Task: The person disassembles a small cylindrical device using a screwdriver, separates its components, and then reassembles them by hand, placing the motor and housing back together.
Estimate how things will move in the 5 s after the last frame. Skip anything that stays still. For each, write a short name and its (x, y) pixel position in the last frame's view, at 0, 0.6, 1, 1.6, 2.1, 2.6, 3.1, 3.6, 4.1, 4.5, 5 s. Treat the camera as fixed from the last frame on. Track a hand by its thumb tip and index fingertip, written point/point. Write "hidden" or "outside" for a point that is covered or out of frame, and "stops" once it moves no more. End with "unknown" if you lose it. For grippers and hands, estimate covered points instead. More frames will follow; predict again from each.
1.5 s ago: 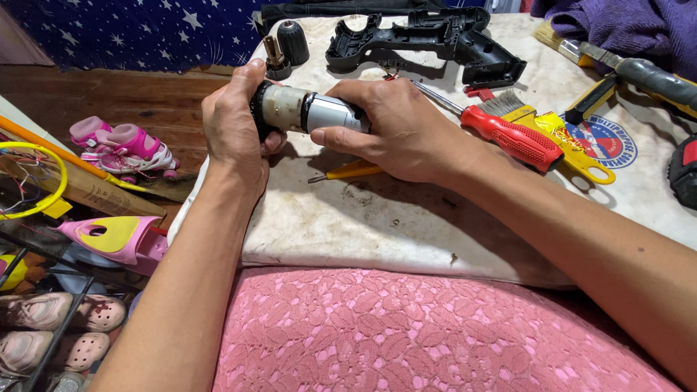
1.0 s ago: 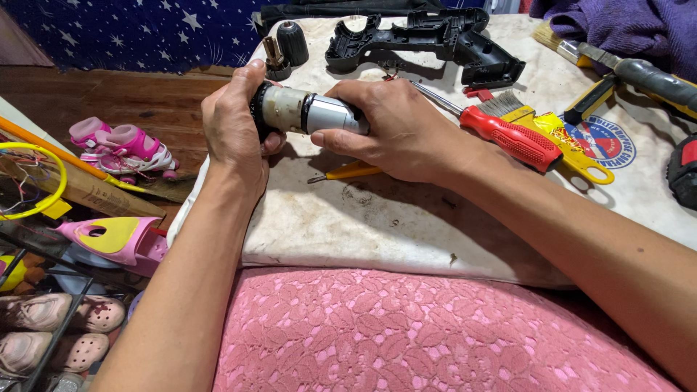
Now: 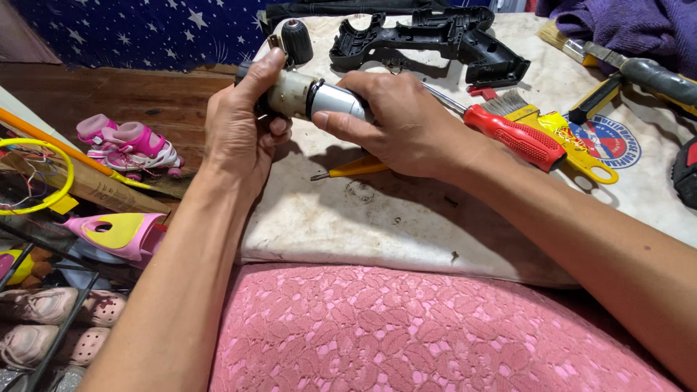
silver cylindrical electric motor: (337, 103) (339, 102) (338, 104) (338, 111) (338, 114) (337, 110) (338, 110) (345, 101) (350, 93) (356, 84) (349, 90)
left hand: (274, 56)/(280, 86) (274, 61)/(283, 84) (268, 53)/(286, 59) (269, 64)/(293, 60) (268, 67)/(293, 66) (262, 68)/(290, 65) (263, 68)/(297, 65) (268, 46)/(294, 54) (256, 45)/(293, 49) (242, 53)/(291, 57) (238, 56)/(293, 53)
right hand: (320, 122)/(340, 112) (319, 118)/(342, 110) (321, 121)/(337, 110) (320, 132)/(329, 108) (319, 136)/(327, 99) (318, 129)/(325, 105) (321, 127)/(328, 108) (328, 131)/(340, 97) (327, 121)/(339, 82) (332, 112)/(344, 74) (327, 123)/(337, 76)

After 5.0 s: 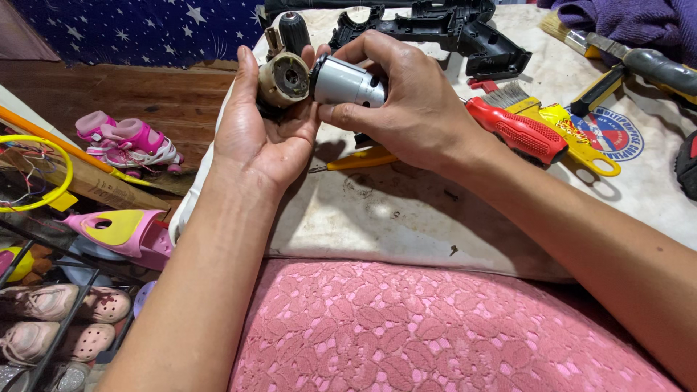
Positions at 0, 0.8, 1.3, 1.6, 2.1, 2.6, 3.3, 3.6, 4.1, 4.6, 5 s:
beige gearbox with black clutch collar: (281, 82) (287, 77) (292, 81) (292, 81) (289, 82) (292, 83) (297, 81) (300, 81) (291, 87) (295, 88) (296, 91)
silver cylindrical electric motor: (347, 84) (343, 92) (343, 95) (346, 94) (344, 96) (348, 97) (352, 94) (357, 94) (348, 93) (348, 99) (348, 100)
left hand: (233, 49)/(290, 46) (272, 37)/(292, 39) (280, 45)/(299, 50) (278, 42)/(304, 46) (270, 43)/(299, 49) (275, 43)/(306, 47) (275, 45)/(311, 50) (282, 41)/(305, 49) (278, 33)/(278, 43) (286, 35)/(284, 45) (289, 38)/(286, 53)
right hand: (324, 118)/(334, 70) (322, 116)/(336, 75) (326, 121)/(340, 73) (327, 122)/(342, 73) (323, 124)/(341, 76) (322, 120)/(340, 83) (322, 118)/(336, 73) (325, 111)/(341, 74) (314, 118)/(335, 82) (320, 124)/(341, 86) (322, 126)/(340, 81)

